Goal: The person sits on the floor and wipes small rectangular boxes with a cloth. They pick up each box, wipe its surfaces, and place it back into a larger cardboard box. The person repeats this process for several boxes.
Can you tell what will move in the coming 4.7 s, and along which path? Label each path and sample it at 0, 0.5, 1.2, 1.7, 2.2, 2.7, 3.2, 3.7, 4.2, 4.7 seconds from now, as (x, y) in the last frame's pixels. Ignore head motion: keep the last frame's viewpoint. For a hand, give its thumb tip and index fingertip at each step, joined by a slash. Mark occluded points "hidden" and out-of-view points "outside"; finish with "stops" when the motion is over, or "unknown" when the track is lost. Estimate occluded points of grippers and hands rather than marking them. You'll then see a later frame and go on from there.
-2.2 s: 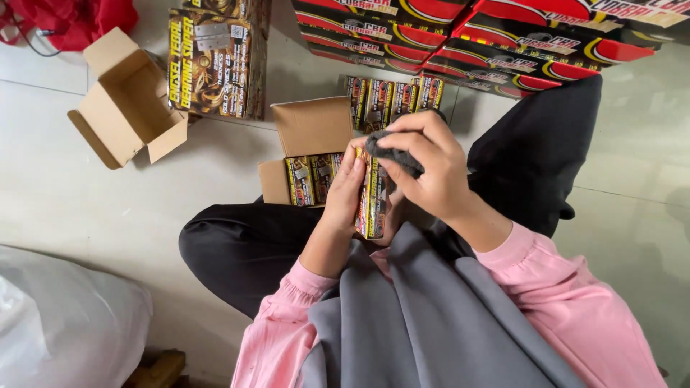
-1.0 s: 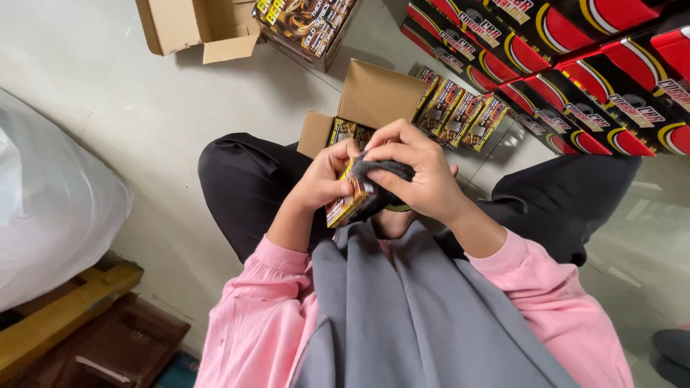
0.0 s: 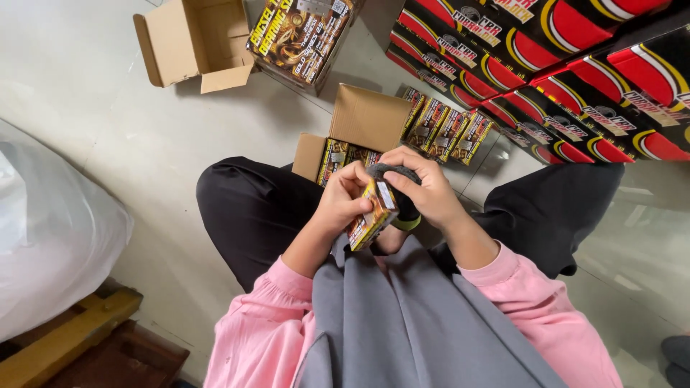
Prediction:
dark gray and green cloth: (397, 183) (403, 174) (388, 158) (366, 175) (364, 180) (373, 172) (362, 189) (366, 176) (362, 181) (365, 182)
small yellow-black printed box: (372, 214) (386, 187) (354, 161) (351, 156) (338, 152) (339, 157) (330, 151) (362, 176) (357, 188) (353, 182)
left hand: (371, 204)/(369, 184) (373, 164)/(374, 171) (344, 135)/(363, 153) (343, 135)/(354, 152) (333, 141)/(348, 135) (335, 149)/(340, 145) (316, 140)/(314, 124) (345, 153)/(359, 132) (344, 162)/(362, 149) (339, 157)/(357, 169)
right hand: (387, 171)/(378, 171) (378, 176)/(385, 150) (379, 156)/(376, 140) (365, 178)/(354, 168) (366, 185)/(356, 177) (365, 190)/(350, 186) (364, 193)/(353, 195) (362, 184)/(358, 180) (353, 188)/(353, 185) (357, 177)/(358, 176)

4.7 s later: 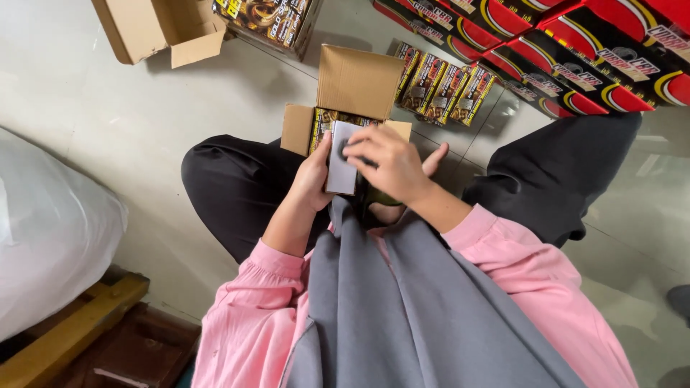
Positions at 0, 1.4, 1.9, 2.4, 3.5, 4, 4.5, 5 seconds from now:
dark gray and green cloth: (356, 160) (434, 114) (452, 115) (456, 118) (535, 119) (566, 129) (554, 129) (530, 131)
small yellow-black printed box: (345, 158) (363, 160) (369, 136) (368, 141) (379, 142) stops
left hand: (328, 133)/(348, 144) (359, 160)/(363, 125) (370, 153)/(364, 130) (364, 155)/(359, 126) (416, 138)/(415, 90) (419, 124)/(435, 45) (414, 116)/(437, 46) (418, 98)/(428, 59)
right hand: (347, 155)/(347, 154) (430, 93)/(431, 87) (451, 90)/(454, 83) (455, 87)/(458, 80) (562, 125)/(576, 98) (583, 144)/(594, 119) (575, 142)/(590, 117) (544, 138)/(552, 112)

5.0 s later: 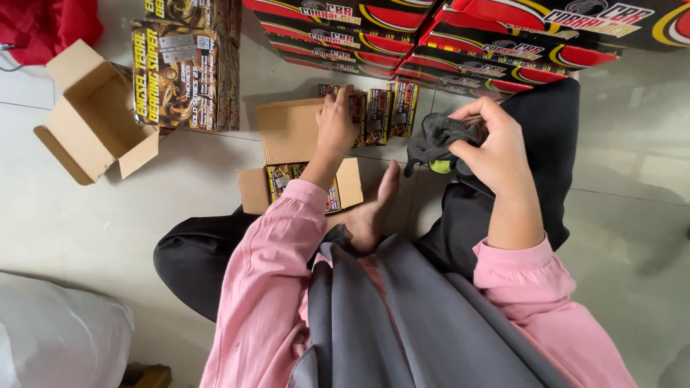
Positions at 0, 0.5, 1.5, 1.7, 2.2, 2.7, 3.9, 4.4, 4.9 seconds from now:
dark gray and green cloth: (442, 142) (382, 189) (315, 190) (331, 190) (332, 193) (333, 188) (326, 192) (323, 193) (326, 185)
small yellow-black printed box: (354, 114) (323, 155) (310, 200) (306, 194) (303, 196) (301, 192) (293, 197) stops
left hand: (353, 127)/(349, 91) (316, 140)/(331, 141) (297, 177)/(325, 185) (288, 173)/(319, 177) (287, 173)/(320, 176) (289, 183)/(316, 191) (278, 177)/(311, 169) (274, 177)/(305, 167) (278, 178)/(305, 162)
right hand: (457, 145)/(454, 120) (383, 182)/(369, 171) (307, 191)/(302, 184) (298, 230)/(297, 226) (293, 235)/(295, 233) (292, 222)/(295, 219) (291, 228)/(295, 226) (296, 232)/(297, 230) (302, 220)/(302, 219)

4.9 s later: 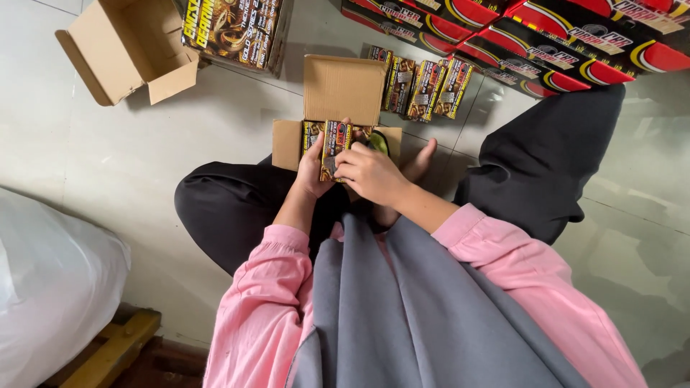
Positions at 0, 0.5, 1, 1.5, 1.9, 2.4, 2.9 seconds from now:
dark gray and green cloth: (373, 144) (373, 135) (359, 154) (358, 147) (371, 154) (366, 146) (364, 144)
left hand: (321, 130)/(349, 120) (325, 127)/(354, 128) (323, 136)/(351, 138) (324, 131)/(350, 140) (325, 130)/(351, 121) (333, 136)/(352, 136) (342, 143)/(347, 118)
right hand: (341, 177)/(342, 176) (347, 161)/(348, 161) (350, 157)/(351, 153) (352, 150)/(353, 147) (338, 189)/(339, 186) (355, 129)/(353, 127) (359, 141)/(351, 126)

